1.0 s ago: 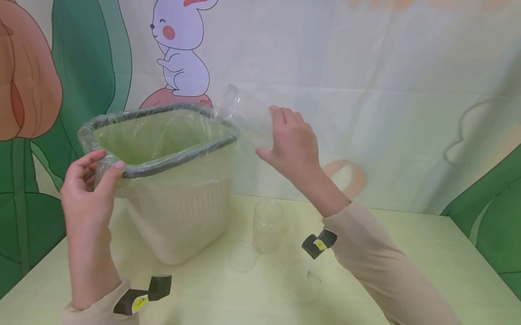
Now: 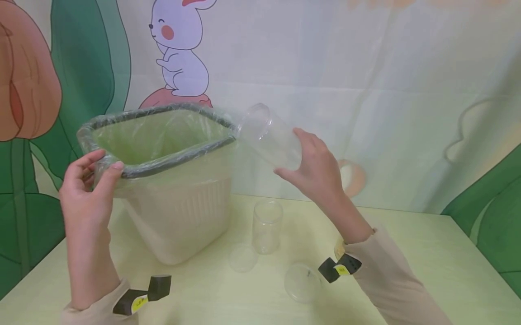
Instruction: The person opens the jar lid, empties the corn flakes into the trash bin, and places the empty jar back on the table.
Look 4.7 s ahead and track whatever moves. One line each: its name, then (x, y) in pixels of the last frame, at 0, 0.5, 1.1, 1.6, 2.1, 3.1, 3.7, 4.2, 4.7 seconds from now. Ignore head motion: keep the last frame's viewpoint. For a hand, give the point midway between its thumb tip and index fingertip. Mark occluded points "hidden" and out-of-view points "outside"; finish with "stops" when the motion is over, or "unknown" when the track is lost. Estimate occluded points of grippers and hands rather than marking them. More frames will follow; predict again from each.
tall clear empty jar: (274, 140) (289, 151) (300, 167) (307, 179) (312, 187) (318, 201) (317, 204) (315, 208) (313, 211)
right hand: (284, 151) (296, 162) (305, 178) (310, 190) (314, 196) (317, 203) (314, 206) (314, 208) (313, 210)

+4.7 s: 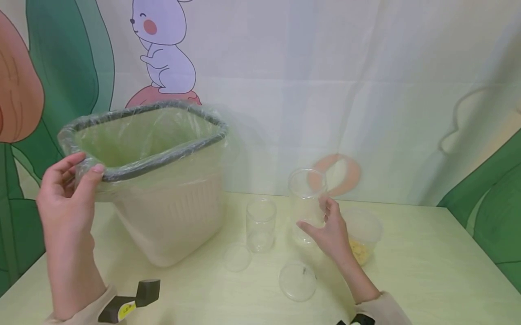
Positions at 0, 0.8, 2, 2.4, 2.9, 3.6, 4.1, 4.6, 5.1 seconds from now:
left hand: (105, 161) (106, 161) (103, 161) (94, 161) (88, 159) (126, 157) (177, 164) (233, 177) (287, 202)
right hand: (307, 206) (308, 207) (312, 201) (317, 197) (329, 190) (355, 202) (365, 210) (365, 216) (360, 222)

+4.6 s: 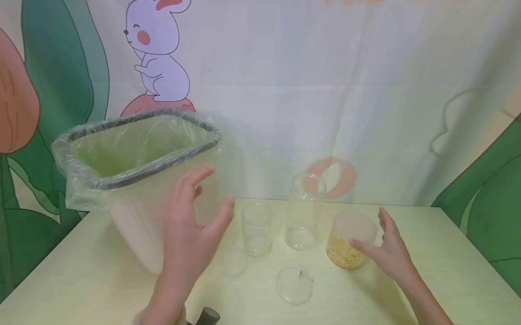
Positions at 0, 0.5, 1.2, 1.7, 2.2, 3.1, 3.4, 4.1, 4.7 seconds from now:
clear jar of corn flakes: (350, 243) (350, 243) (353, 244) (358, 245) (357, 243) (367, 238) (371, 240) (378, 235) (379, 233)
left hand: (226, 182) (280, 206) (332, 228) (345, 229) (345, 229) (345, 221) (347, 220) (350, 218) (351, 217)
right hand: (359, 218) (355, 224) (343, 230) (348, 233) unknown

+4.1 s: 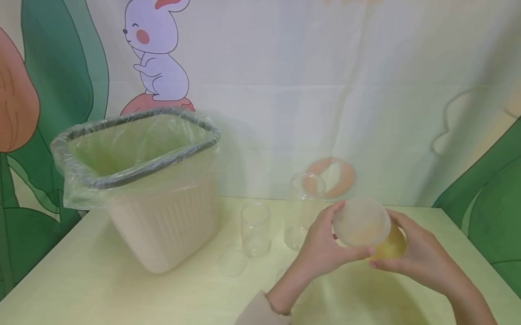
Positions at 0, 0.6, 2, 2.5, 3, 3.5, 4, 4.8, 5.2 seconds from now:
clear jar of corn flakes: (375, 236) (376, 234) (377, 241) (376, 251) (379, 242) stops
round frosted jar lid: (361, 223) (360, 222) (362, 226) (366, 234) (365, 226) (364, 226) (365, 231) stops
right hand: (365, 229) (365, 229) (367, 235) (371, 242) (369, 235) (370, 232) (372, 238) stops

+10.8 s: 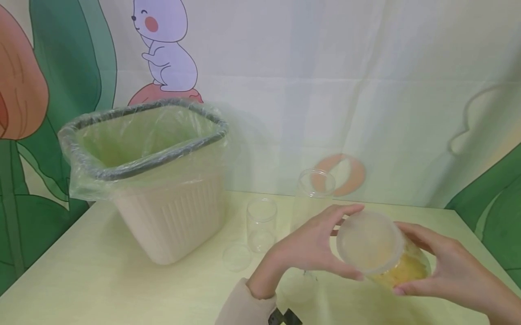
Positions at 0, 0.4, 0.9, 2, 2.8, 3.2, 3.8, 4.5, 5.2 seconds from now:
clear jar of corn flakes: (390, 256) (390, 258) (391, 256) (393, 254) (412, 248) (430, 246) (428, 246) (426, 247) (415, 248)
round frosted jar lid: (370, 242) (369, 243) (369, 241) (360, 233) (351, 236) (347, 242) (351, 262) (376, 296) (376, 296)
left hand: (354, 233) (352, 233) (354, 232) (346, 227) (339, 229) (336, 235) (339, 251) (337, 267) (341, 259)
right hand: (381, 249) (382, 250) (382, 248) (382, 248) (401, 241) (422, 236) (422, 238) (420, 239) (409, 239)

